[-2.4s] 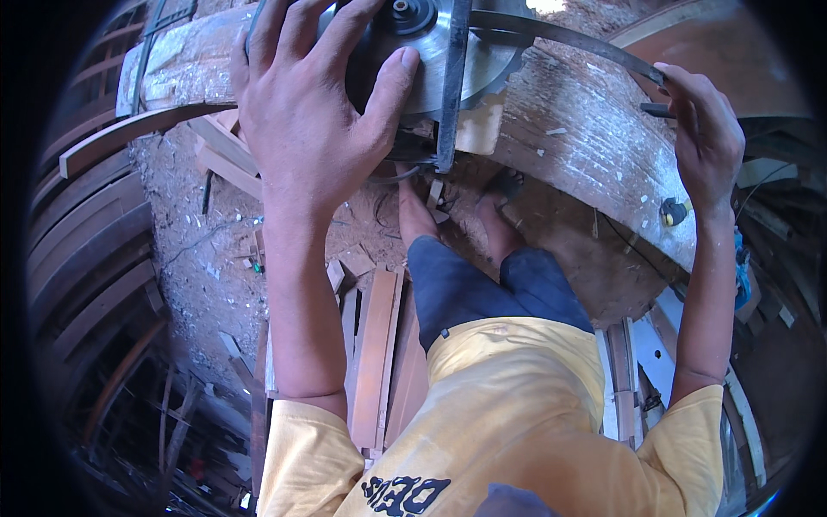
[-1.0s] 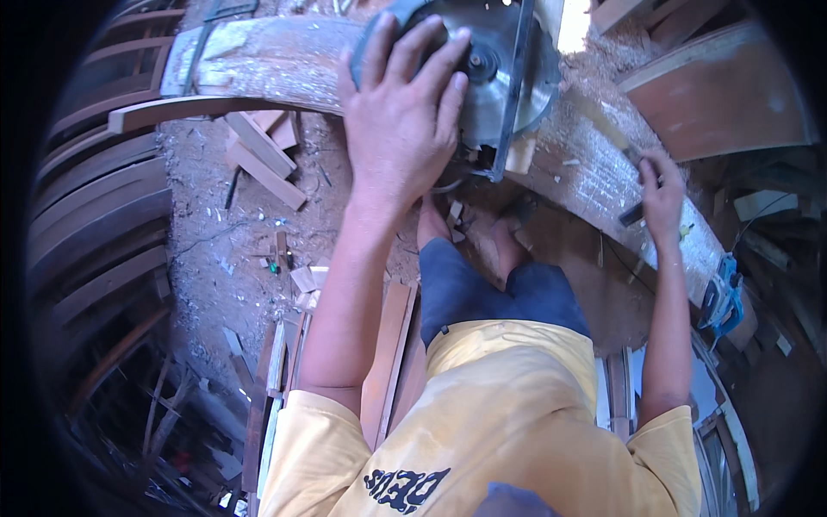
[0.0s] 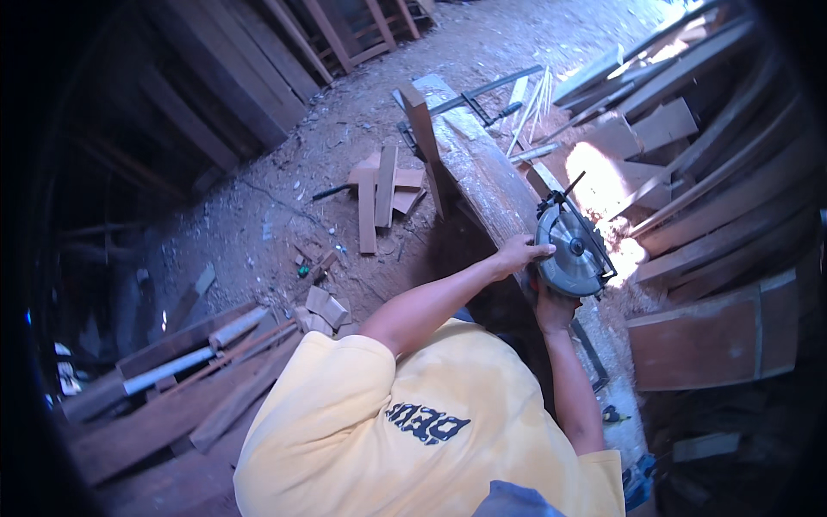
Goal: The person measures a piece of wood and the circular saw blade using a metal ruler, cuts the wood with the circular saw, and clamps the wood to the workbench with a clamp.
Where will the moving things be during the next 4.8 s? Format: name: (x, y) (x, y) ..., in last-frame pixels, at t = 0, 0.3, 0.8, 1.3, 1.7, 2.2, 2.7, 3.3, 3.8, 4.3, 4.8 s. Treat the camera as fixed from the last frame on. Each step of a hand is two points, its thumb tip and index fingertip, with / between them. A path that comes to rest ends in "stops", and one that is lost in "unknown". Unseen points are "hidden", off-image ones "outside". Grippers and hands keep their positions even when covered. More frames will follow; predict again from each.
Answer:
red and grey circular saw with wooden guide fence: (566, 248) (545, 252) (430, 198) (384, 149) (392, 144) (403, 140) (398, 142) (402, 129) (403, 128) (405, 129) (398, 147)
left hand: (557, 248)/(552, 254) (553, 237)/(532, 253) (390, 197)/(389, 200) (369, 140)/(366, 127) (362, 143)/(358, 125) (365, 127)/(367, 114) (360, 127)/(361, 117) (383, 130)/(375, 118) (390, 132)/(381, 121) (391, 132)/(383, 120) (378, 151)/(374, 131)
right hand: (537, 288)/(544, 266) (528, 303)/(532, 283) (441, 237)/(447, 217) (369, 176)/(381, 155) (355, 173)/(368, 144) (370, 140)/(379, 127) (370, 140)/(377, 123) (385, 160)/(399, 135) (383, 152)/(402, 132) (384, 146)/(404, 129) (370, 183)/(390, 133)

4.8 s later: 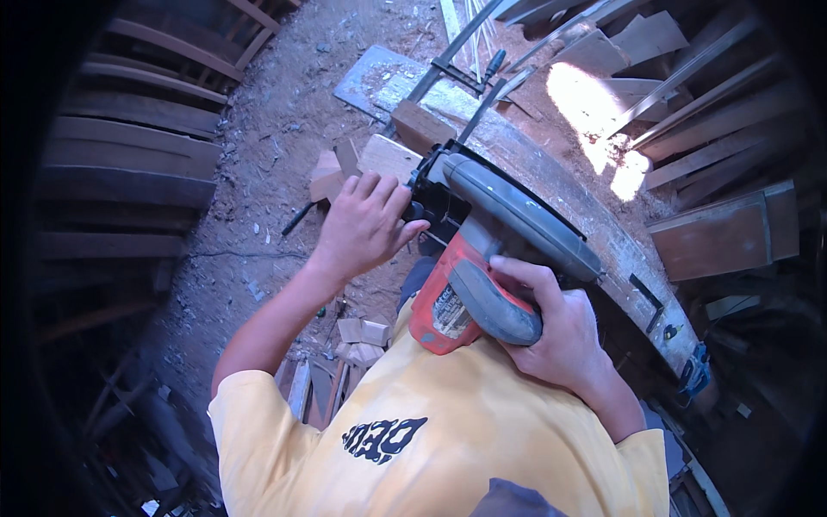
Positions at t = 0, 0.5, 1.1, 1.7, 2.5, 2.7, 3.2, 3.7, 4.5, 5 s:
red and grey circular saw with wooden guide fence: (481, 239) (558, 262) (596, 242) (582, 234) (589, 238) (585, 240) (587, 248) (589, 247) (602, 249) (604, 259)
left hand: (422, 227)/(399, 200) (517, 241)/(505, 217) (579, 218)/(559, 204) (547, 221)/(554, 206) (544, 228)/(555, 213) (542, 235)/(546, 218) (543, 246)/(543, 232) (548, 244)/(547, 229) (585, 224)/(570, 217) (574, 231)/(578, 215)
right hand: (492, 326)/(500, 257) (575, 324)/(590, 279) (611, 295)/(629, 260) (593, 292)/(603, 250) (608, 289)/(616, 252) (606, 291)/(611, 253) (605, 299)/(610, 262) (608, 300)/(611, 261) (620, 298)/(634, 261) (621, 302)/(638, 266)

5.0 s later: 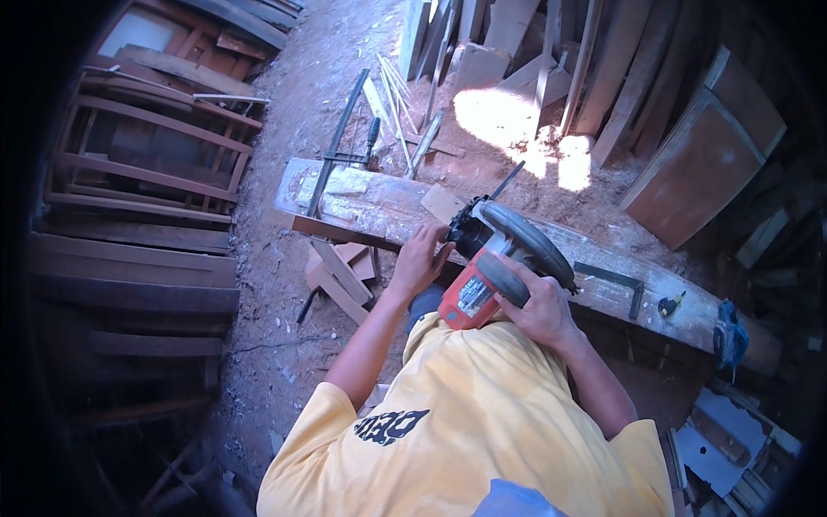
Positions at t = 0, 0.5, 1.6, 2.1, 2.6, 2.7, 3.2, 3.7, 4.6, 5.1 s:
red and grey circular saw with wooden guide fence: (498, 258) (493, 244) (517, 245) (500, 231) stops
metal L-shaped square ruler: (616, 277) (616, 277) (616, 277) (614, 276) (656, 289) (673, 271) (374, 92) (299, 181) (321, 162) (308, 186)
left hand: (450, 245)/(447, 229) (449, 230)/(444, 238) (538, 252)/(524, 216) (406, 223)/(375, 188) (303, 234)/(292, 211) (279, 227)/(266, 222) (295, 216)/(282, 211) (280, 232)/(278, 223) (282, 225)/(277, 209) (297, 233)/(288, 212)
right hand: (497, 296)/(496, 251) (499, 263)/(502, 228) (582, 270)/(597, 264) (629, 292)/(635, 274) (650, 287)/(648, 277) (670, 252)/(669, 242) (384, 88)/(395, 77) (307, 162)/(318, 139) (327, 141)/(337, 120) (324, 154)/(315, 141)

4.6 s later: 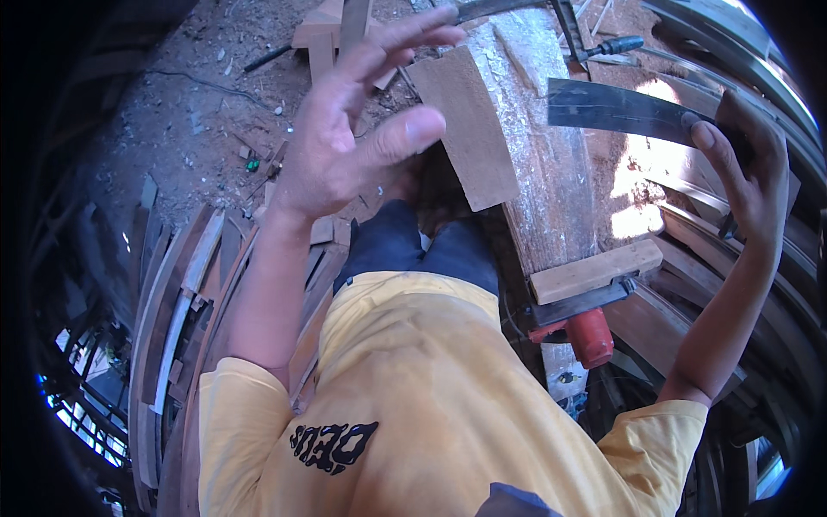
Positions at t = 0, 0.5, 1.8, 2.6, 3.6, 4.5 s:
red and grey circular saw with wooden guide fence: (581, 314) (581, 314) (581, 314) (581, 314) (581, 314) (585, 297)
metal L-shaped square ruler: (640, 114) (576, 95) (580, 98) (609, 106) (600, 103) (593, 302)
left hand: (438, 113)/(438, 16) (444, 145)/(453, 48) (452, 149)/(466, 42) (487, 179)/(475, 36) (485, 128)/(467, 41) (573, 350)/(608, 334)
right hand: (688, 128)/(710, 107) (650, 99)/(650, 35) (648, 95)/(652, 39) (685, 105)/(690, 50) (655, 100)/(663, 57) (577, 296)/(560, 296)

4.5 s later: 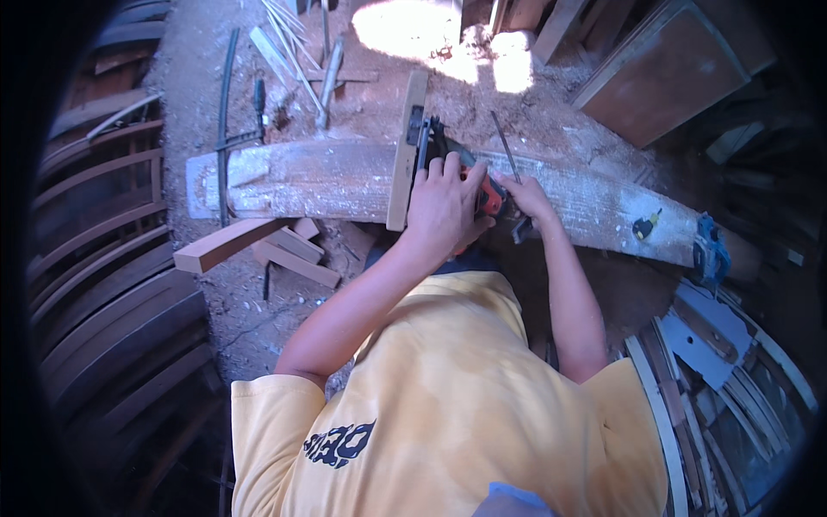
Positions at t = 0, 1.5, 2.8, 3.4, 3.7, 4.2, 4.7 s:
red and grey circular saw with wooden guide fence: (452, 174) (410, 223) (386, 222) (385, 215) (388, 226) (397, 231) (390, 223)
metal L-shaped square ruler: (509, 158) (471, 247) (490, 117) (444, 129) stops
left hand: (492, 217)/(480, 164) (366, 259)/(360, 242) (341, 219)/(348, 211) (336, 230)/(339, 221) (332, 241)/(336, 235) (338, 243)/(340, 242) (336, 238)/(335, 233)
right hand: (496, 174)/(500, 191) (463, 232)/(467, 212) (463, 162)/(466, 158) (468, 119)/(483, 114) (454, 122)/(469, 115) stops

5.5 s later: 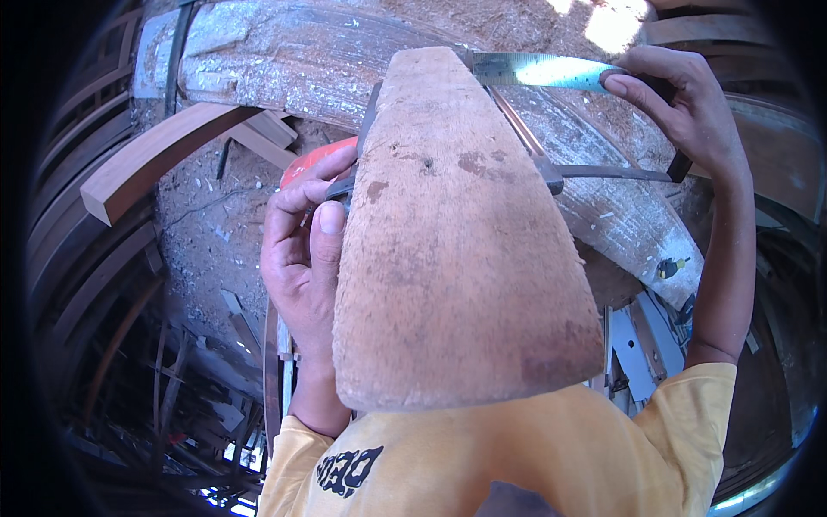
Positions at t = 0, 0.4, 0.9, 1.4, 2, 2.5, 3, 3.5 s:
red and grey circular saw with wooden guide fence: (439, 191) (436, 189) (432, 189) (429, 190) (424, 193) (420, 187) (429, 183) (432, 186)
metal L-shaped square ruler: (562, 71) (560, 71) (571, 54) (561, 67) (568, 80) (574, 87) (569, 84) (571, 81)
left hand: (335, 205)/(334, 188) (333, 206)/(333, 187) (327, 200)/(338, 194) (326, 207)/(337, 193) (318, 202)/(329, 189) (315, 196)/(319, 178) (324, 197)/(320, 179) (324, 209)/(318, 176)
right hand: (614, 90)/(614, 77) (613, 89)/(614, 76) (625, 69)/(626, 64) (614, 82)/(621, 74) (622, 96)/(627, 85) (634, 105)/(639, 93) (631, 103)/(631, 94) (629, 101)/(630, 91)

